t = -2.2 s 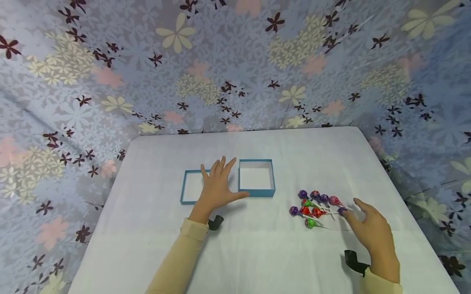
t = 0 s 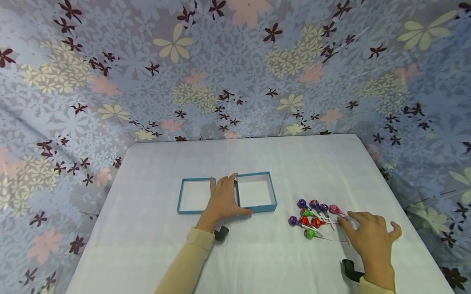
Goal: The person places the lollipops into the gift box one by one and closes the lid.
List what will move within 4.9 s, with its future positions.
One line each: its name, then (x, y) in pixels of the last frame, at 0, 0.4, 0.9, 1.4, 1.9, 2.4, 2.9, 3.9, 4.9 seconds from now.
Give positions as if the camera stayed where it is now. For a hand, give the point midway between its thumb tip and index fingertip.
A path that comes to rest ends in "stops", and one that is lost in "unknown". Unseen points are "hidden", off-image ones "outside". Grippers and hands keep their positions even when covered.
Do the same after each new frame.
blue gift box base: (256, 193) (257, 201) (258, 207) stops
pink lollipop: (334, 209) (334, 209) (334, 209) (333, 210) (336, 207) (313, 187) (276, 184) (251, 200) (246, 202)
left hand: (250, 191) (251, 200) (253, 208) (251, 208) stops
right hand: (350, 218) (347, 211) (345, 213) (340, 211) (342, 208) (319, 187) (282, 184) (256, 198) (252, 201)

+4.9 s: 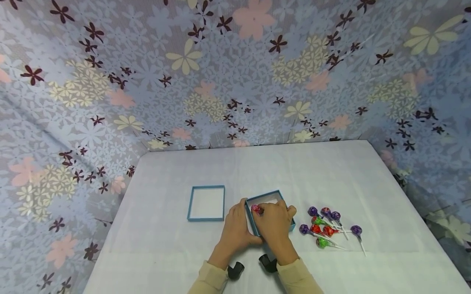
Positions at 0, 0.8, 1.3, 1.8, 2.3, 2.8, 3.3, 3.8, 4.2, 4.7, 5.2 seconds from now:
right hand: (260, 207) (261, 211) (261, 212) (263, 214) (272, 203) (304, 192) (362, 205) (368, 218) (368, 224) (367, 228) (366, 229)

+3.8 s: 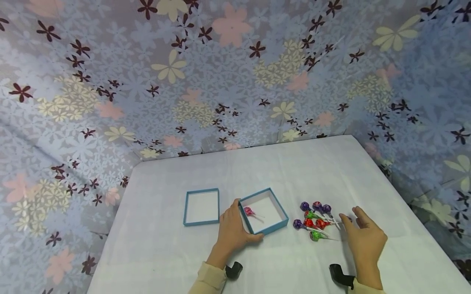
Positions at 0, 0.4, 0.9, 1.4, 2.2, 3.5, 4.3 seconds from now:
purple lollipop: (346, 221) (346, 221) (346, 221) (347, 221) (347, 219) (288, 189) (257, 198)
right hand: (354, 208) (355, 214) (354, 219) (354, 219) (355, 219) (294, 189) (262, 196)

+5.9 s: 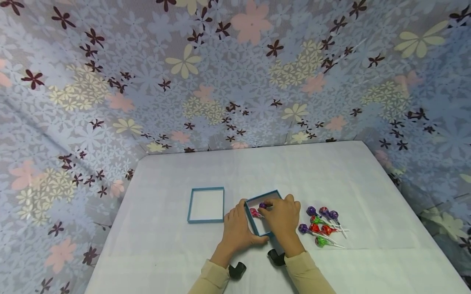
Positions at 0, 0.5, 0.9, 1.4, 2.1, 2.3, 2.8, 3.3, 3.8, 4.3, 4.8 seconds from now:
right hand: (267, 205) (268, 205) (268, 205) (268, 206) (268, 206) (268, 207) (269, 205) (270, 203) (278, 199) (285, 196) (294, 197)

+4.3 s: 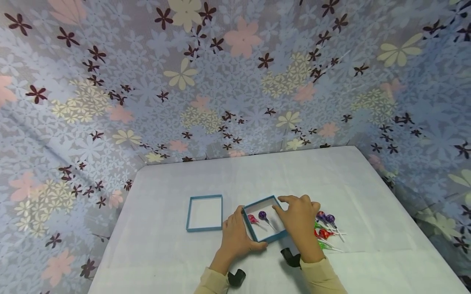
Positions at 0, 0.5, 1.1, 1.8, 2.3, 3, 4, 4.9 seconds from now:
purple lollipop: (330, 219) (330, 219) (330, 219) (330, 219) (330, 219) (330, 219) (331, 218) (320, 205)
right hand: (281, 200) (290, 201) (308, 202) (326, 206) (335, 210) (339, 215) (339, 219) (326, 205)

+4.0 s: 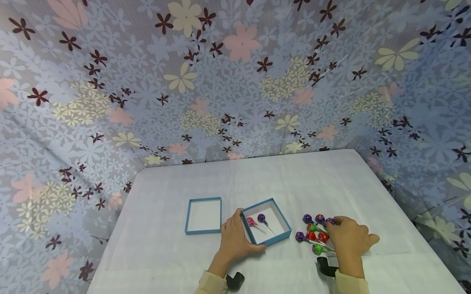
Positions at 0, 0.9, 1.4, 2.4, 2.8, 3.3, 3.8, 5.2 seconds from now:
purple lollipop: (330, 220) (318, 208) (309, 201) (289, 203) (281, 203) (274, 204) (270, 207) (265, 210)
right hand: (338, 222) (325, 208) (314, 201) (293, 203) (285, 203) (278, 204) (275, 207) (270, 209)

